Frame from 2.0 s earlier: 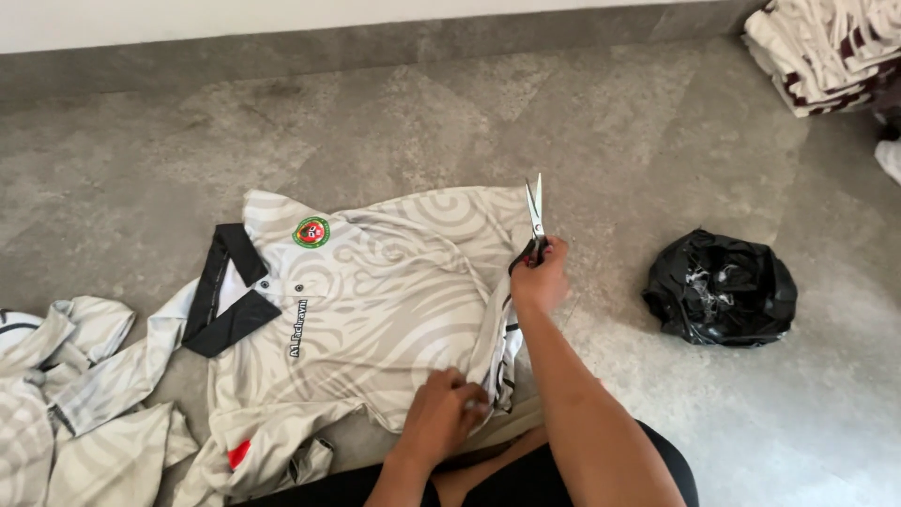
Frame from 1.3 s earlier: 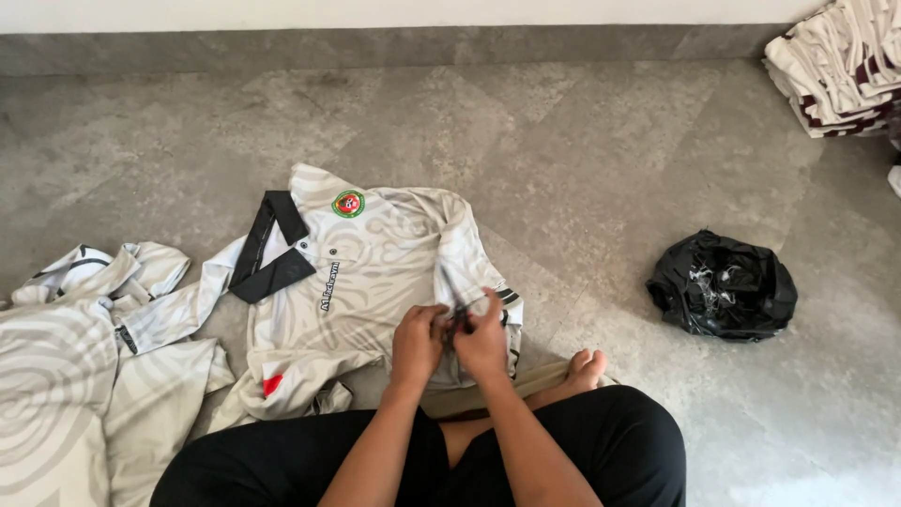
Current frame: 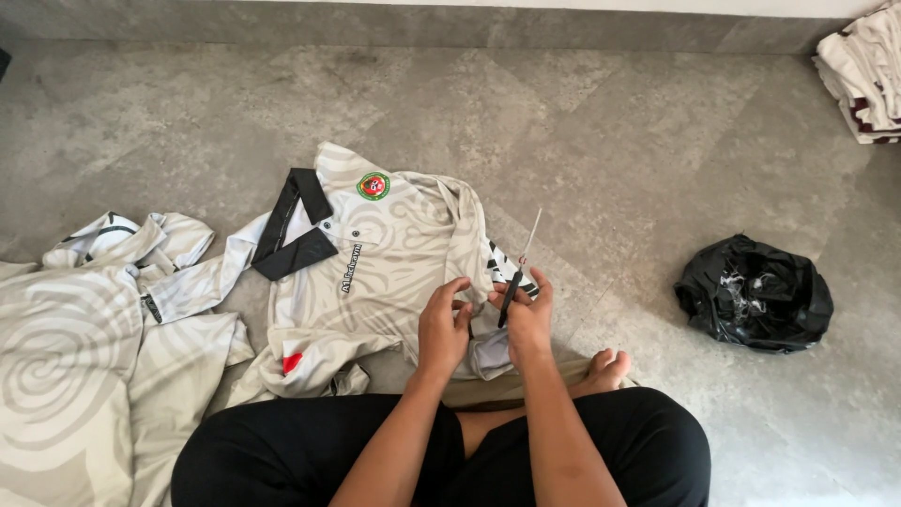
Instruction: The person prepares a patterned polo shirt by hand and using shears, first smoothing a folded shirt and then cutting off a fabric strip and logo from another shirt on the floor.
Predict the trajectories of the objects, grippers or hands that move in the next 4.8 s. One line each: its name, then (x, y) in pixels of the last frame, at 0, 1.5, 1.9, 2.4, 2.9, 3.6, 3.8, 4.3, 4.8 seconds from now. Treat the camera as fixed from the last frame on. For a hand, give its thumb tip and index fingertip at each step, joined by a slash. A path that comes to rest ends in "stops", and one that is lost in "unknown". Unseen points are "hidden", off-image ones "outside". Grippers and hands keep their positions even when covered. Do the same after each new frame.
scissors with black and red handles: (520, 270) (507, 286) (510, 284) (520, 283) (475, 363) (480, 358) (480, 356) (480, 353) (528, 329)
left hand: (466, 304)/(464, 280) (473, 308)/(472, 300) (462, 300)/(468, 301) (467, 298)/(471, 298) (463, 300)/(467, 298) (466, 293)/(467, 295) (463, 294)/(466, 294) (461, 290)/(463, 295) (495, 294)/(498, 293)
right hand: (487, 298)/(530, 273) (489, 304)/(495, 285) (490, 302)/(497, 281) (489, 302)/(502, 283) (460, 374)/(462, 381) (465, 369)/(465, 374) (465, 371)/(466, 374) (466, 369)/(466, 362) (516, 327)/(503, 339)

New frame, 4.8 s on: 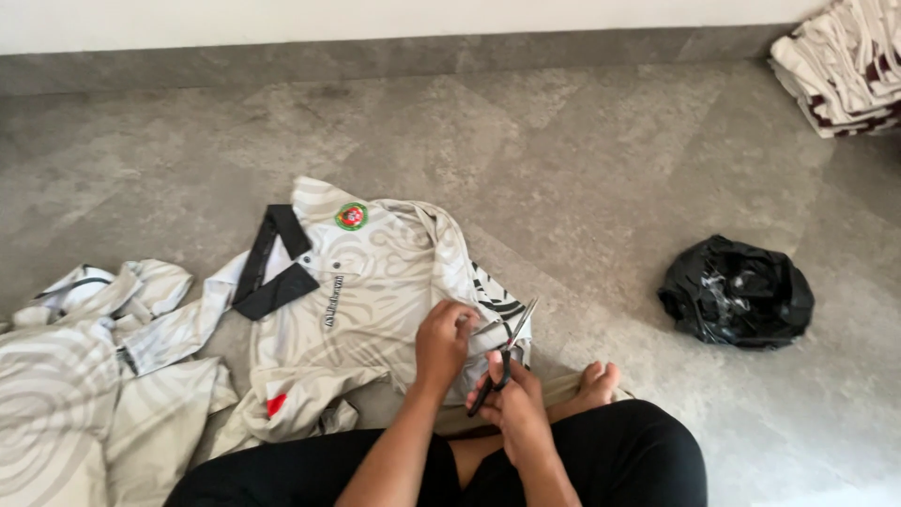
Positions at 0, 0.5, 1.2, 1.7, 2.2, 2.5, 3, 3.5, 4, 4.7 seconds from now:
scissors with black and red handles: (505, 353) (506, 349) (460, 365) (456, 362) (457, 359) (457, 359) (462, 355) (670, 338) (742, 389) (732, 373)
left hand: (471, 320)/(475, 318) (485, 309)/(487, 313) (467, 295)/(467, 293) (460, 293)/(461, 291) (457, 293)/(459, 291) (457, 293)/(459, 292) (456, 293)/(458, 293) (581, 314)/(586, 314) (743, 299)/(749, 310) (746, 286)/(758, 287)
right hand: (493, 353)/(482, 366) (494, 348)/(480, 353) (448, 370)/(441, 384) (441, 367)/(440, 393) (441, 365)/(440, 386) (443, 365)/(442, 387) (447, 361)/(439, 365) (680, 340)/(641, 326) (770, 397)/(731, 371) (753, 381)/(714, 355)

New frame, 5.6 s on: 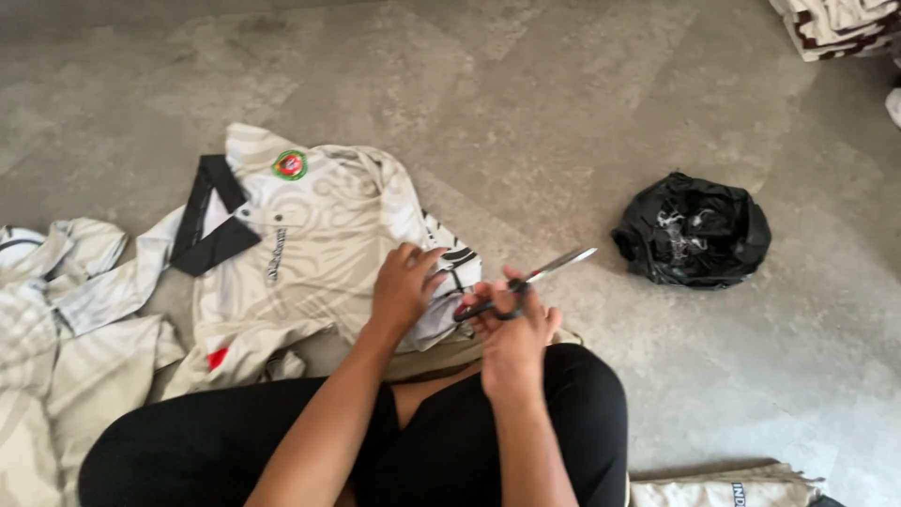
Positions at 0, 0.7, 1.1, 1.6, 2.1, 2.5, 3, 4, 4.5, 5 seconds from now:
scissors with black and red handles: (521, 284) (453, 262) (450, 263) (440, 259) (438, 256) (441, 258) (384, 336) (389, 328) (390, 326) (396, 318)
left hand: (444, 275)/(445, 251) (407, 284)/(408, 275) (402, 285)/(404, 275) (410, 276)/(402, 270) (393, 268)/(395, 266) (397, 269)/(399, 269) (389, 260)/(395, 260) (385, 260)/(388, 263) stops
right hand: (503, 284)/(511, 271) (419, 270)/(442, 261) (418, 275)/(442, 263) (407, 280)/(433, 261) (406, 283)/(431, 261) (411, 284)/(444, 261) (359, 348)/(373, 347) (367, 342)/(379, 339) (368, 343)/(380, 338) (372, 332)/(385, 327)

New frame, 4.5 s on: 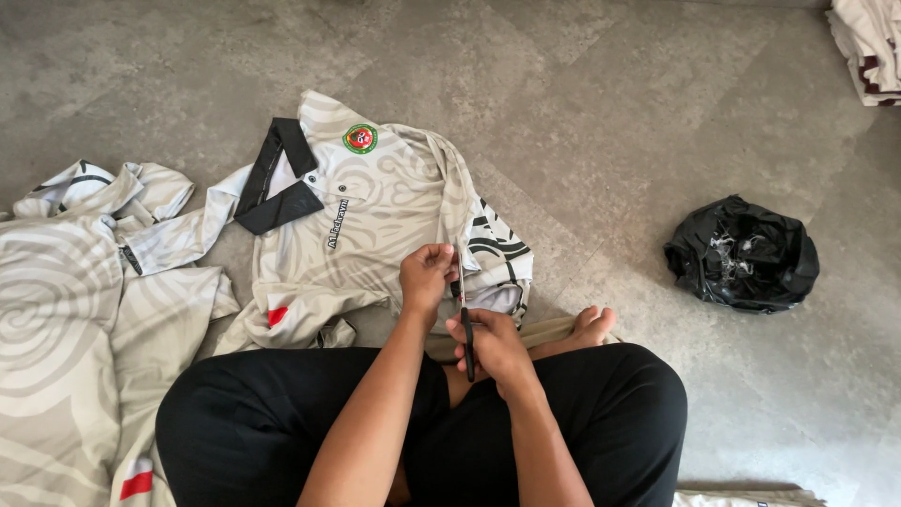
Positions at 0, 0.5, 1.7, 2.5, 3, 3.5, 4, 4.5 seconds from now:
scissors with black and red handles: (465, 310) (470, 303) (742, 323) (693, 283) (642, 265) (554, 253) (516, 235) (475, 237)
left hand: (449, 246)/(453, 249) (447, 247)/(454, 251) (780, 256)/(758, 260) (641, 300)/(638, 276) (445, 313)/(443, 292) (443, 293)/(435, 287) (437, 284)/(435, 285) (450, 276)/(447, 249)
right hand: (446, 323)/(450, 321) (450, 314)/(456, 311) (769, 326)/(739, 312) (688, 272)/(685, 268) (607, 269)/(630, 251) (523, 272)/(556, 244) (501, 263)/(518, 238) (456, 266)/(472, 222)

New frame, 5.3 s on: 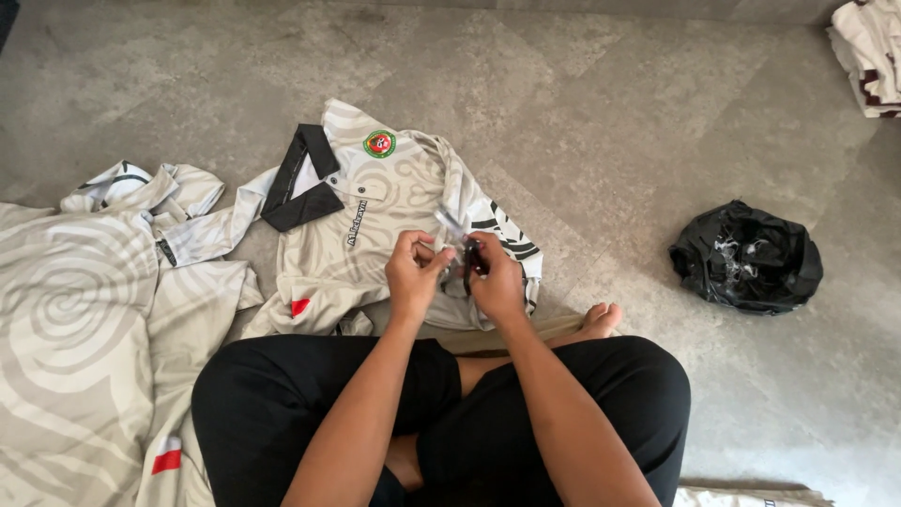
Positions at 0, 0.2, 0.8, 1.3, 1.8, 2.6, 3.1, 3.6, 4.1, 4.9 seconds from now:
scissors with black and red handles: (467, 245) (487, 234) (502, 225) (509, 221) (518, 221) (468, 238) (500, 225) (505, 224) (445, 290) (444, 291)
left hand: (451, 253)/(432, 244) (435, 241)/(434, 241) (417, 239)/(425, 248) (421, 242)/(431, 258) (443, 250)/(446, 244) (456, 267)/(459, 239) (459, 263)/(466, 245) (457, 257)/(458, 251) (413, 240)/(415, 238) (404, 233)/(408, 235)
right hand: (464, 268)/(468, 237) (470, 261)/(485, 228) (482, 248)/(507, 215) (491, 243)/(516, 213) (494, 240)/(520, 217) (474, 267)/(488, 218) (478, 251)/(515, 211) (479, 244)/(516, 212) (431, 308)/(436, 302) (433, 299)/(438, 319)

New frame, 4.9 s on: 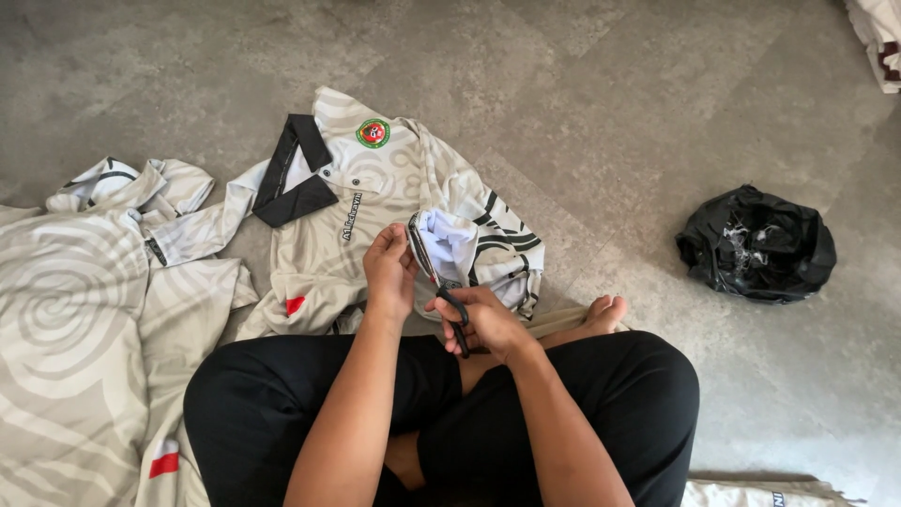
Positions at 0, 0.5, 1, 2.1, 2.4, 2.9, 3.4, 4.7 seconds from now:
scissors with black and red handles: (439, 287) (438, 288) (449, 281) (753, 312) (767, 308) (762, 292) (721, 249) (628, 297)
beige patterned polo shirt with black collar and round crest: (390, 223) (390, 222) (389, 222) (364, 218) (364, 218) (364, 218) (364, 218) (392, 226)
left hand: (398, 226)/(402, 228) (394, 228)/(399, 229) (403, 233)/(403, 231) (755, 252)/(756, 251) (774, 245)/(786, 248) (761, 230)/(776, 228) (554, 229)/(567, 209) (417, 239)/(409, 239)
right hand: (428, 296)/(434, 316) (426, 296)/(438, 316) (436, 283)/(433, 298) (781, 313)/(754, 302) (793, 311)/(765, 295) (785, 290)/(757, 280) (734, 248)/(707, 233) (611, 288)/(622, 274)

